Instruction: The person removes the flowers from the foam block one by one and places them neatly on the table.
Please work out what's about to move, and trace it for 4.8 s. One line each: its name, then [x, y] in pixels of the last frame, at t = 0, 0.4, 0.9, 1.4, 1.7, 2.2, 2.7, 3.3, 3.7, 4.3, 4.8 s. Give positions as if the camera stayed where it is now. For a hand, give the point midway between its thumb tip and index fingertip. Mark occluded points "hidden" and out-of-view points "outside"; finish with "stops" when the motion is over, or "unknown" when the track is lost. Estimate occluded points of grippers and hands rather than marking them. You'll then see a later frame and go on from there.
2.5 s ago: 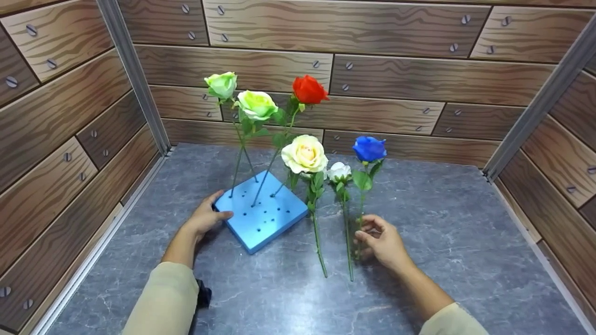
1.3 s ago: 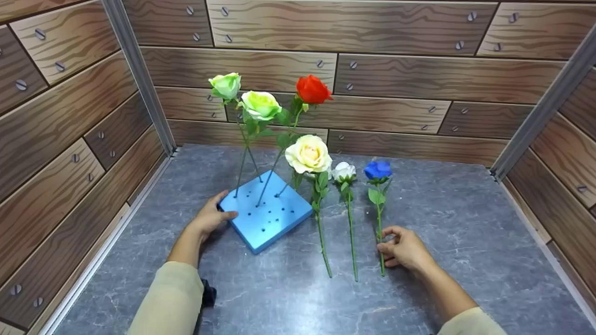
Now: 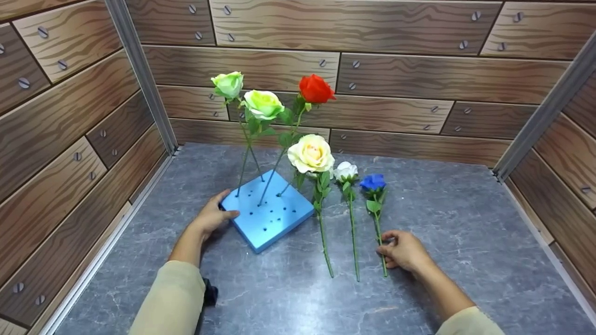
cream rose: [304, 166] [304, 166] [304, 166] [304, 166] [304, 166] [307, 167] [300, 170] [318, 174] [325, 167] [330, 156] [337, 158]
right hand: [385, 248] [385, 246] [375, 224] [329, 200] [313, 195] [297, 192] [293, 191] [296, 189] [298, 188] [303, 188] [310, 188]

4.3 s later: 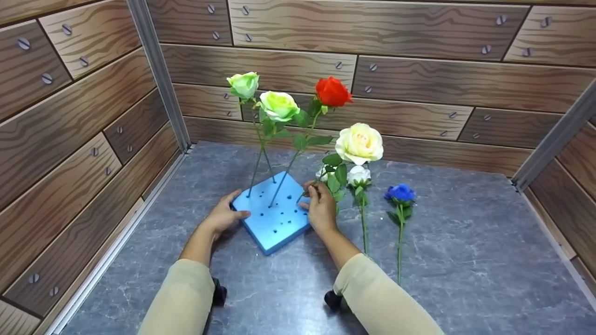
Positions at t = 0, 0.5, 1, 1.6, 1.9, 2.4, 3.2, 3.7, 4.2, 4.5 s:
cream rose: [344, 160] [351, 162] [362, 160] [370, 157] [376, 158] [375, 154] [376, 158] [379, 161] [384, 167] [390, 174]
right hand: [315, 191] [323, 192] [334, 194] [344, 199] [346, 201] [351, 205] [357, 212] [368, 215] [380, 225] [388, 230]

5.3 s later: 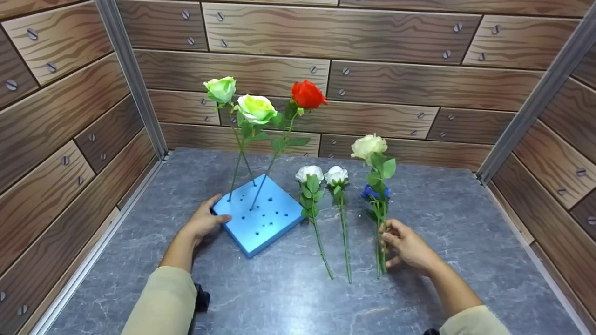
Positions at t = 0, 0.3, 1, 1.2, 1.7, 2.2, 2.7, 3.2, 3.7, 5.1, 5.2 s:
cream rose: [378, 182] [388, 188] [409, 194] [412, 197] [412, 207] [409, 215] [408, 215] [406, 210] stops
right hand: [386, 236] [395, 242] [414, 250] [419, 252] [424, 253] [426, 253] [424, 246] [396, 213] [333, 196] [265, 197] [265, 197]

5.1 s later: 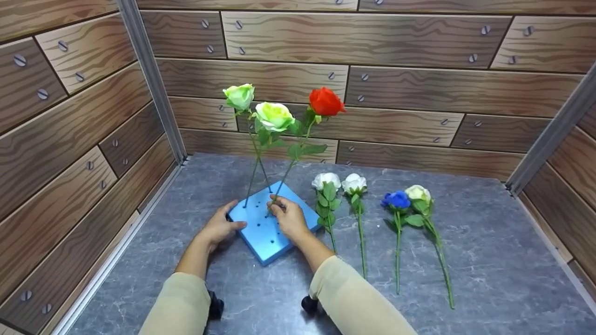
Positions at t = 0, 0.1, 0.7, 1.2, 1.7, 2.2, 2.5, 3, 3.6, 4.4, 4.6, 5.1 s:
red rose: [305, 140] [305, 141] [306, 152] [328, 153] [334, 148] [331, 136] [333, 138] [326, 138] [335, 145] [351, 149] [352, 149] [352, 155]
right hand: [280, 205] [280, 204] [281, 208] [286, 204] [293, 200] [297, 199] [301, 203] [307, 213] [317, 220] [336, 226] [341, 227] [346, 229]

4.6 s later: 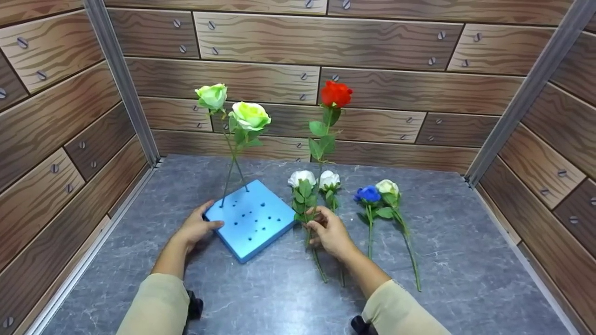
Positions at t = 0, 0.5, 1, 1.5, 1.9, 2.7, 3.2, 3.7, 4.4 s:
red rose: [325, 147] [325, 152] [331, 157] [343, 161] [355, 165] [376, 176] [389, 180] [407, 187] [423, 200]
right hand: [316, 222] [321, 223] [329, 226] [344, 229] [357, 231] [379, 243] [395, 245] [412, 252] [434, 260]

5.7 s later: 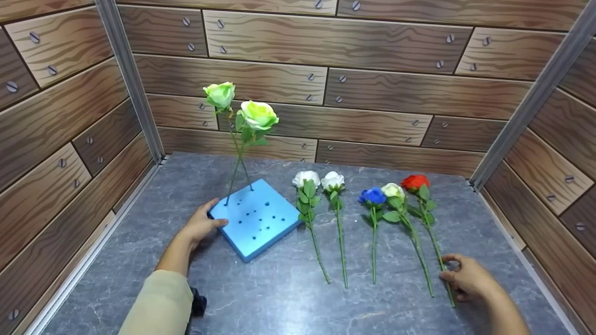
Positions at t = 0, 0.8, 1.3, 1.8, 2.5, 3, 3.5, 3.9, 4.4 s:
large yellow-green rose: [245, 145] [245, 145] [245, 145] [245, 145] [245, 145] [245, 145] [245, 145] [244, 147] [246, 158]
right hand: [444, 267] [423, 234] [388, 219] [337, 207] [278, 203] [255, 202] [242, 196] [239, 198] [237, 199]

